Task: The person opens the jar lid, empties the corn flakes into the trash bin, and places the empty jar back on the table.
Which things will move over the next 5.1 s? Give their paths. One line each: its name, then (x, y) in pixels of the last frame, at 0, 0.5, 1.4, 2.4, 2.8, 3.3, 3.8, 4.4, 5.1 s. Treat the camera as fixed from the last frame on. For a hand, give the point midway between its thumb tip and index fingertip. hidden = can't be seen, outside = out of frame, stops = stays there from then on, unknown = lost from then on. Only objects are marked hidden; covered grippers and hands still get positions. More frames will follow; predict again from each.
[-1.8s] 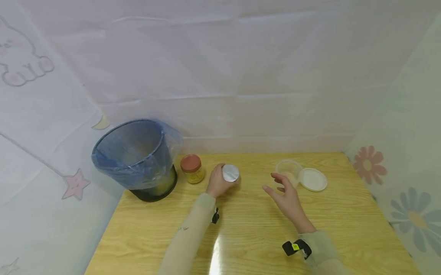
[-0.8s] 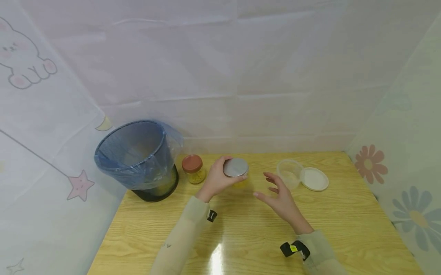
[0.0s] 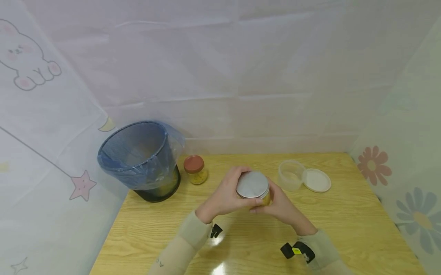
clear plastic jar: (255, 193) (257, 200) (254, 197) (249, 190) (247, 188) (248, 187) (252, 198) (250, 195) (246, 192)
silver metal jar lid: (253, 185) (252, 193) (250, 188) (246, 182) (244, 179) (246, 179) (249, 191) (248, 188) (244, 185)
left hand: (262, 187) (268, 196) (266, 188) (262, 180) (260, 176) (258, 175) (262, 195) (266, 190) (261, 186)
right hand: (255, 194) (253, 206) (248, 199) (245, 191) (244, 188) (245, 188) (247, 205) (245, 200) (242, 193)

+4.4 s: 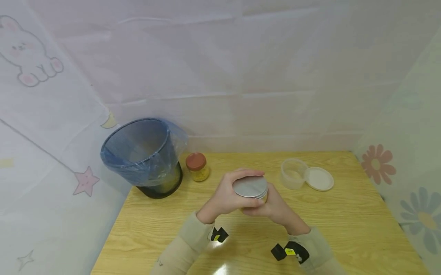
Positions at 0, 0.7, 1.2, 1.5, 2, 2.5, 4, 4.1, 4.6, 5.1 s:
clear plastic jar: (252, 194) (248, 191) (247, 185) (249, 185) (252, 187) (250, 188) (251, 190) (250, 189) (255, 187) (248, 190)
silver metal jar lid: (250, 186) (246, 184) (246, 178) (248, 178) (250, 178) (249, 181) (248, 183) (248, 182) (254, 178) (249, 182)
left hand: (268, 189) (263, 184) (264, 177) (266, 177) (252, 176) (258, 182) (261, 185) (259, 184) (251, 183) (258, 187)
right hand: (247, 199) (244, 192) (249, 183) (251, 182) (250, 185) (247, 188) (247, 191) (248, 189) (253, 186) (250, 190)

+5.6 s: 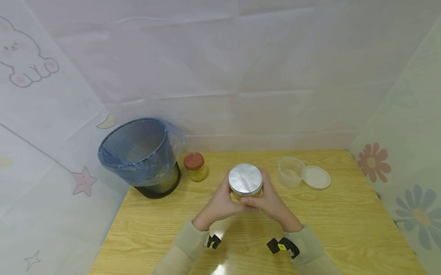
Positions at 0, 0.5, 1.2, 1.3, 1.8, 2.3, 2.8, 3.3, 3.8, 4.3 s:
clear plastic jar: (245, 189) (242, 188) (246, 191) (246, 191) (239, 187) (247, 190) (243, 187) (230, 182) (199, 171) (172, 164)
silver metal jar lid: (245, 179) (245, 178) (250, 181) (250, 180) (242, 176) (250, 178) (259, 172) (271, 168) stops
left hand: (254, 188) (252, 186) (256, 189) (256, 188) (249, 183) (257, 187) (255, 187) (238, 183) (207, 171) (179, 162)
right hand: (250, 183) (258, 177) (248, 183) (248, 182) (258, 178) (250, 180) (260, 173) (273, 168) stops

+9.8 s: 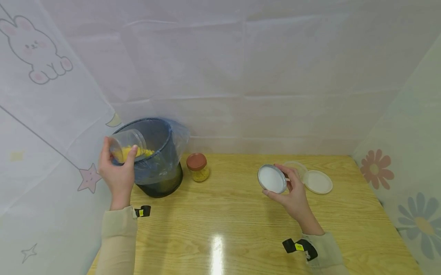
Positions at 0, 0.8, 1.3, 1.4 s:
clear plastic jar: (128, 146) (136, 145) (129, 138) (122, 136)
left hand: (124, 142) (136, 139) (129, 132) (126, 130)

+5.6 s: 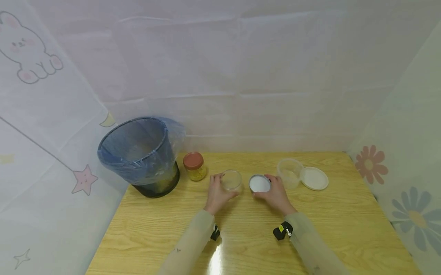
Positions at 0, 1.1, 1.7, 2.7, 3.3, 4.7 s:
left hand: (236, 183) (238, 178) (233, 179) (206, 188) (198, 182) (199, 168)
right hand: (265, 185) (266, 180) (266, 181) (266, 187) (261, 187) (256, 190)

